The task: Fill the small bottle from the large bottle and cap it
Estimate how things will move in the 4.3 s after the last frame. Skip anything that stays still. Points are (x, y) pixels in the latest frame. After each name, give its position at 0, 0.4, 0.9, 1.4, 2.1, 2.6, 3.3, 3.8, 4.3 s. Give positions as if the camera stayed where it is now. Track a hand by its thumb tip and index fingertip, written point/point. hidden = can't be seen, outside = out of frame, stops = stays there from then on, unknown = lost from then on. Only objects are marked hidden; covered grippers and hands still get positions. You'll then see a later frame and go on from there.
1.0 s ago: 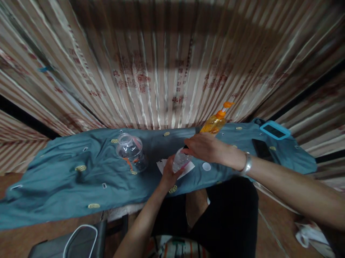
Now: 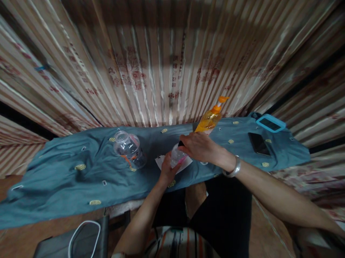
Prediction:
small clear bottle with pink label: (177, 156) (178, 154) (178, 155) (177, 158) (179, 155) (179, 156) (178, 157) (179, 153) (185, 158)
black bottle cap: (181, 144) (183, 143) (181, 143) (182, 144) (182, 146) (181, 146) (183, 148) (182, 147) (189, 149)
white paper tissue: (173, 163) (173, 163) (173, 163) (173, 163) (174, 164) (193, 150) (186, 148) (184, 154) (193, 148)
left hand: (181, 163)/(175, 153) (184, 164)/(174, 151) (182, 167)/(170, 152) (178, 170)/(166, 155) (184, 162)/(176, 153) (183, 163)/(176, 152) (185, 165)/(180, 156) (174, 154)/(179, 152) (186, 171)/(176, 156)
right hand: (179, 152)/(182, 144) (184, 148)/(187, 142) (199, 161)/(203, 154) (199, 161)/(202, 155) (182, 157)/(183, 153) (196, 150)/(191, 146) (175, 151)/(174, 148) (171, 155)/(178, 144) (180, 148)/(180, 146)

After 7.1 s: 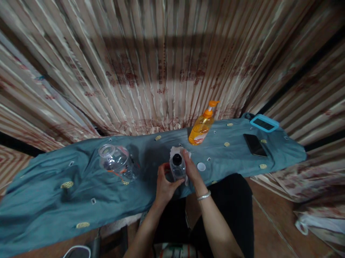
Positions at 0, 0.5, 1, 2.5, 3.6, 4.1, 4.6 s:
small clear bottle with pink label: (177, 168) (176, 165) (177, 164) (175, 164) (174, 166) (161, 165) (176, 160)
black bottle cap: (177, 159) (177, 155) (179, 156) (177, 155) (174, 156) (153, 156) (175, 149)
white paper tissue: (178, 152) (181, 152) (186, 162) (179, 151) (179, 168) (171, 171) (174, 178)
left hand: (183, 179)/(170, 165) (178, 177)/(169, 161) (175, 172)/(165, 157) (177, 186)/(167, 169) (181, 174)/(168, 161) (167, 172)/(155, 161) (181, 165)/(170, 153)
right hand: (181, 150)/(179, 149) (181, 147)/(178, 146) (183, 152)/(181, 151) (176, 156)/(172, 154) (174, 164)/(173, 160) (167, 157)/(165, 155) (183, 166)/(186, 155)

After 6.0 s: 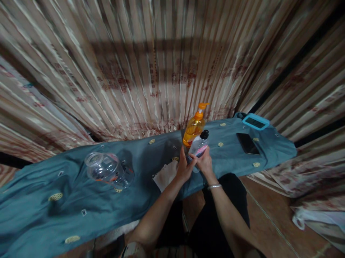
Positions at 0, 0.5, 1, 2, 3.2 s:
small clear bottle with pink label: (198, 147) (191, 150) stops
large clear plastic bottle: (108, 170) (108, 170) (109, 173) (134, 173) (136, 173)
white bottle cap: hidden (197, 169) (138, 167) (130, 168) (137, 165)
left hand: (196, 160)/(184, 147) (134, 204)/(126, 192) (130, 179)/(108, 170) (140, 183)/(126, 172) (140, 183)/(127, 173)
right hand: (194, 151)/(199, 147) (193, 167)/(196, 162) (136, 170)/(139, 157) (139, 172)/(131, 168) (138, 170)/(146, 162)

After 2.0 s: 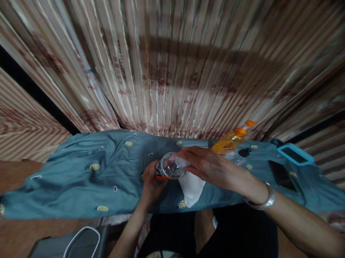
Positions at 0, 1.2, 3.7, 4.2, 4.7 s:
large clear plastic bottle: (170, 166) (172, 166) hidden (166, 174) (167, 176)
white paper tissue: (192, 188) (192, 188) (172, 160) (170, 163) (167, 166)
right hand: (185, 167)/(178, 161) (182, 165)/(187, 160) (168, 157)/(173, 148) (167, 166)/(170, 151) (164, 159)/(165, 151)

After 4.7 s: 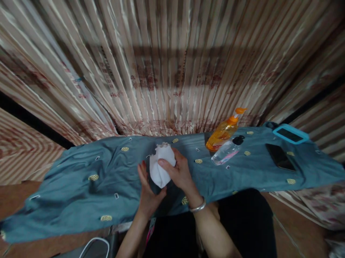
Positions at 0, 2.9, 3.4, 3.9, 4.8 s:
large clear plastic bottle: (160, 176) hidden (149, 179) (145, 174) (151, 169)
white bottle cap: hidden hidden (132, 177) (123, 174) (148, 158)
white paper tissue: (162, 165) (160, 175) (171, 179) (168, 179) (166, 174)
right hand: (158, 159)/(160, 150) (153, 167)/(153, 160) (168, 167)/(165, 166) (165, 171)/(161, 167) (158, 159)/(156, 155)

